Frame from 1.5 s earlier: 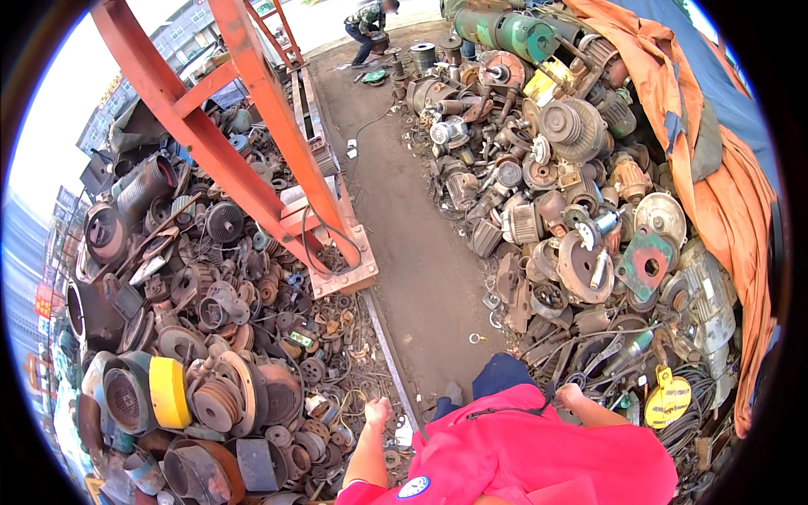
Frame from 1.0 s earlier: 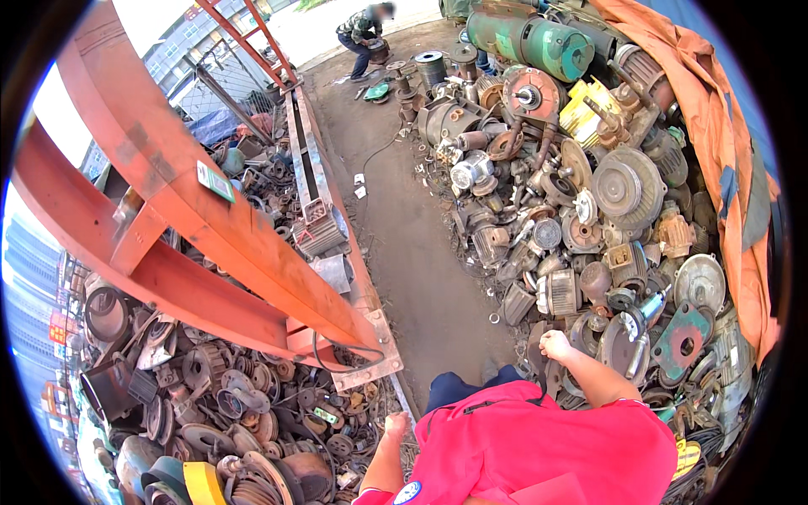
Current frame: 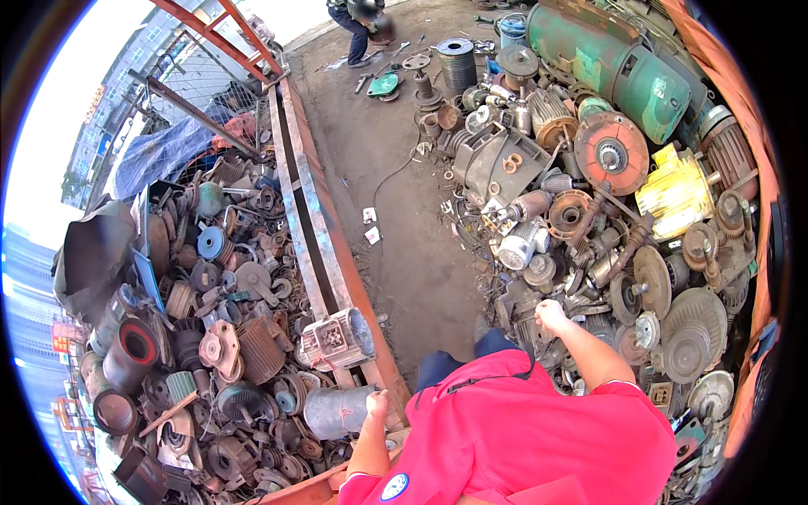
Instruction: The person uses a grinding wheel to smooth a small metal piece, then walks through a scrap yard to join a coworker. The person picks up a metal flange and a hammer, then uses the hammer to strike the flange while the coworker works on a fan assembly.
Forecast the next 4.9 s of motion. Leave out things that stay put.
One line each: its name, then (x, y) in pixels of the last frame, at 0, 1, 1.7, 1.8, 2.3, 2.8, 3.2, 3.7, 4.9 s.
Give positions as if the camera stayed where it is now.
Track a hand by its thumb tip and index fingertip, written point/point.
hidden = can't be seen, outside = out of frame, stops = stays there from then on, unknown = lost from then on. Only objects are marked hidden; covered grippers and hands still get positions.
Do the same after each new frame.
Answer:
left hand: (385, 393)/(388, 395) (343, 256)/(346, 260) (323, 192)/(326, 198) (318, 187)/(320, 194) (302, 134)/(305, 138) (309, 108)/(311, 113) (315, 93)/(316, 97) (314, 74)/(316, 78) (317, 80)/(319, 83)
right hand: (537, 309)/(536, 311) (493, 244)/(494, 246) (420, 130)/(420, 132) (419, 132)/(419, 136) (398, 106)/(397, 109) (383, 72)/(385, 74) (392, 68)/(394, 71) (378, 57)/(381, 60) (379, 56)/(382, 59)

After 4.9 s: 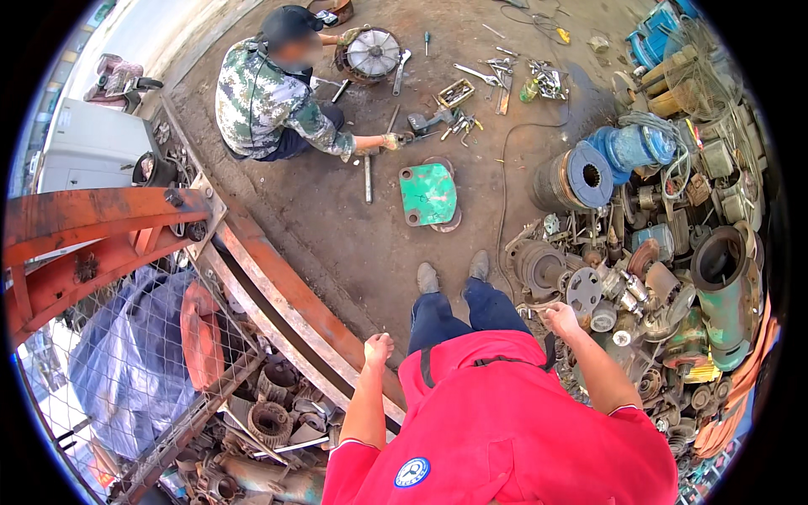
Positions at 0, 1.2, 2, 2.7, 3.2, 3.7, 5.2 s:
left hand: (387, 333)/(390, 336) (384, 333)/(386, 333) (465, 271)/(456, 265) (595, 187)/(590, 185) (566, 112)/(561, 112) (539, 67)/(535, 69) (442, 83)/(440, 83)
right hand: (547, 313)/(546, 308) (545, 314)/(543, 309) (534, 239)/(530, 233) (552, 104)/(528, 109) (507, 34)/(494, 44) (493, 9)/(482, 23) (429, 82)/(425, 82)

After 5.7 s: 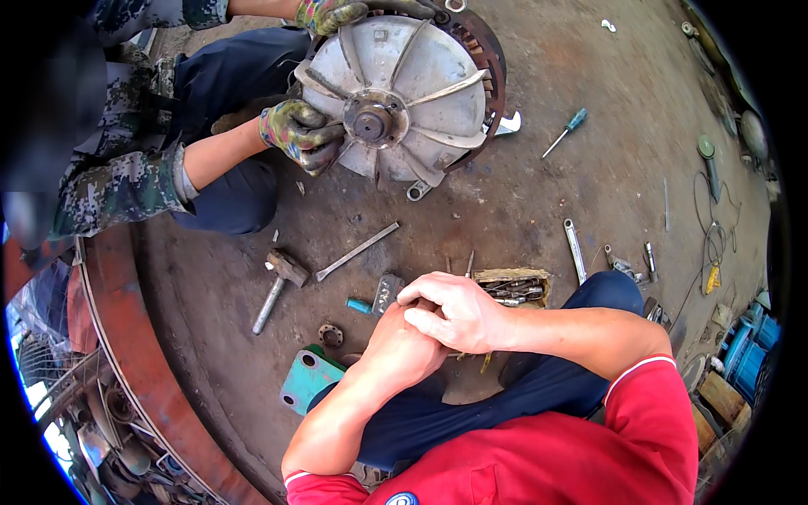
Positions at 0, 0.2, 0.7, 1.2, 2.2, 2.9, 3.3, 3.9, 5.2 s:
small rusty metal flange with bolt holes: (331, 336) (331, 336) (331, 336) (331, 336) (331, 336) (331, 336) (331, 336) (331, 336) (339, 291)
left hand: (446, 333)/(453, 312) (447, 333)/(453, 311) (464, 329)/(471, 309) (467, 322)/(471, 299) (548, 310)/(549, 303) (467, 282)/(456, 288) (504, 285)/(488, 288) (382, 281)/(381, 276) (328, 294)/(330, 290)
right hand: (414, 319)/(408, 299) (417, 318)/(411, 297) (435, 321)/(429, 299) (436, 315)/(430, 295) (552, 232)/(506, 252) (502, 253)/(474, 278) (507, 269)/(481, 282) (582, 286)/(580, 248) (531, 318)/(521, 310)

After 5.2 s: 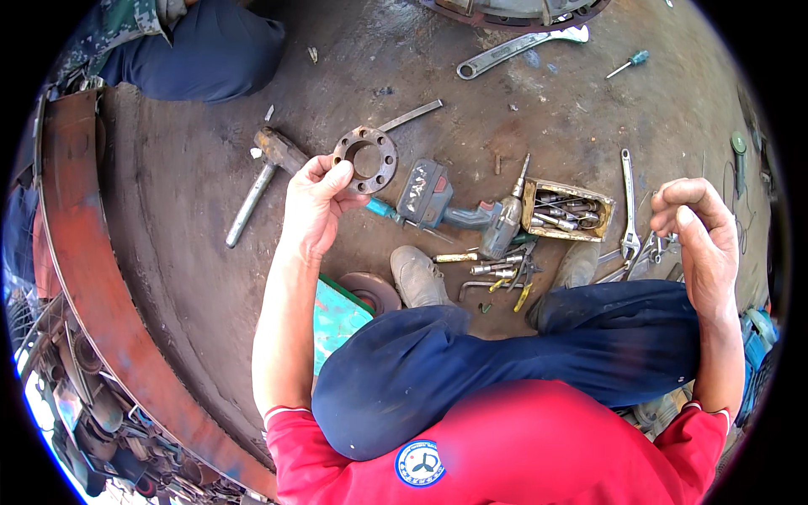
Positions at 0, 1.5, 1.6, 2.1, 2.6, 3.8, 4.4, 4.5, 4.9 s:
small rusty metal flange with bolt holes: (365, 160) (365, 159) (375, 163) (572, 160) (594, 180) (598, 159) (602, 172) (603, 175) (604, 160)
left hand: (348, 163)/(349, 161) (336, 180)/(351, 173) (350, 183)/(369, 172) (514, 165)/(522, 159) (551, 177)/(556, 167) (544, 167)/(548, 162) (570, 218)/(565, 198) (572, 225)/(566, 201) (557, 186)/(555, 172)
right hand: (684, 212)/(669, 201) (645, 224)/(632, 217) (642, 225)/(629, 218) (622, 221)/(599, 171) (635, 240)/(629, 184) (654, 205)/(630, 149) (628, 191)/(612, 156) (626, 191)/(611, 158) (650, 180)/(626, 149)

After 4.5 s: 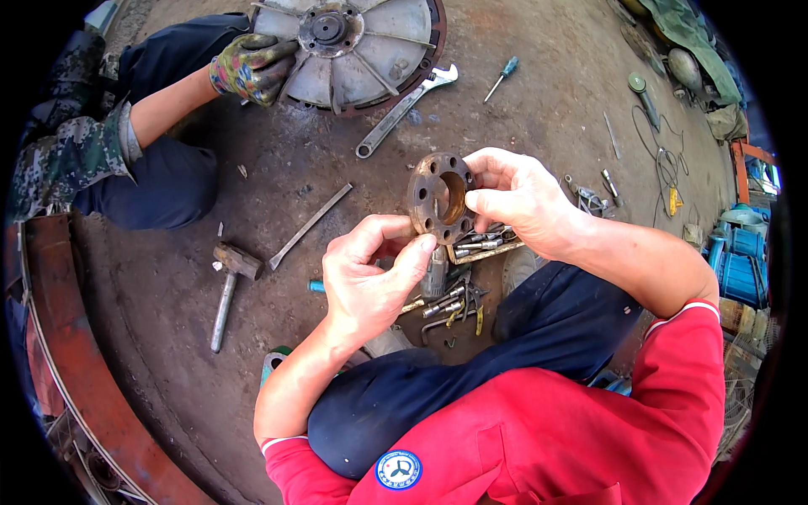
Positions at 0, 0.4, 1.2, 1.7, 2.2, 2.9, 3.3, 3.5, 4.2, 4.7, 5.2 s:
small rusty metal flange with bolt holes: (442, 198) (435, 188) (433, 201) (432, 192) (427, 201) (433, 194) (425, 204) (395, 217) (315, 291) (291, 315) (291, 315)
left hand: (427, 243)/(419, 229) (404, 223)/(407, 213) (401, 216)/(416, 210) (397, 211)/(407, 202) (391, 213)/(383, 183) (406, 203)/(408, 201) (405, 212)/(406, 215) (376, 227)/(374, 232) (322, 296)/(308, 299) (496, 241)/(491, 236) (540, 247)/(536, 242)
right hand: (469, 199)/(452, 181) (477, 182)/(456, 169) (472, 230)/(449, 189) (475, 217)/(451, 180) (483, 205)/(467, 184) (471, 216)/(464, 194) (468, 225)/(457, 201) (475, 226)/(459, 196) (471, 248)/(454, 232) (442, 245)/(414, 237) (434, 276)/(406, 272)

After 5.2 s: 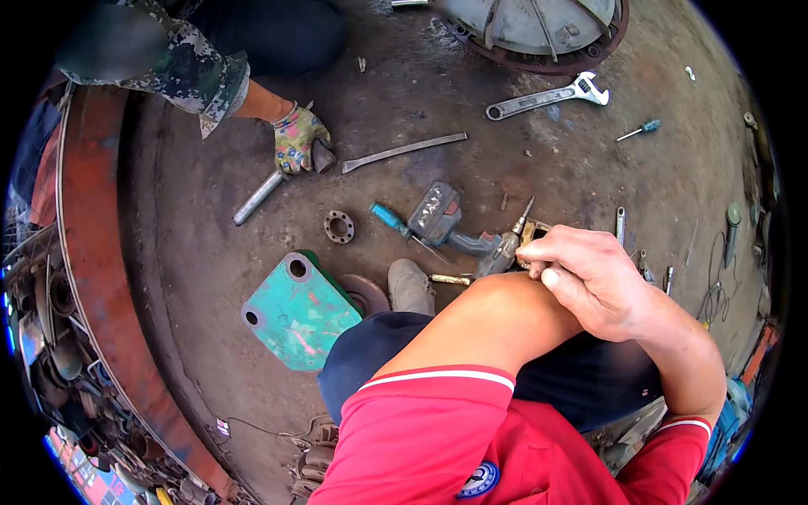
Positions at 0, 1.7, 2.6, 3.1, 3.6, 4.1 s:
small sledgehammer with steel handle: (274, 183) (274, 183) (294, 190) (319, 193) (494, 182) (527, 199)
left hand: (599, 298)/(598, 292) (374, 165)/(375, 153) (287, 214)/(280, 208) (320, 235)/(311, 239) (465, 204)/(446, 208) (422, 152)/(423, 144)
right hand: (550, 275)/(529, 255) (541, 215)/(531, 201) (514, 241)/(508, 231) (458, 231)/(454, 222) (493, 131)/(499, 140) (508, 181)/(516, 182)

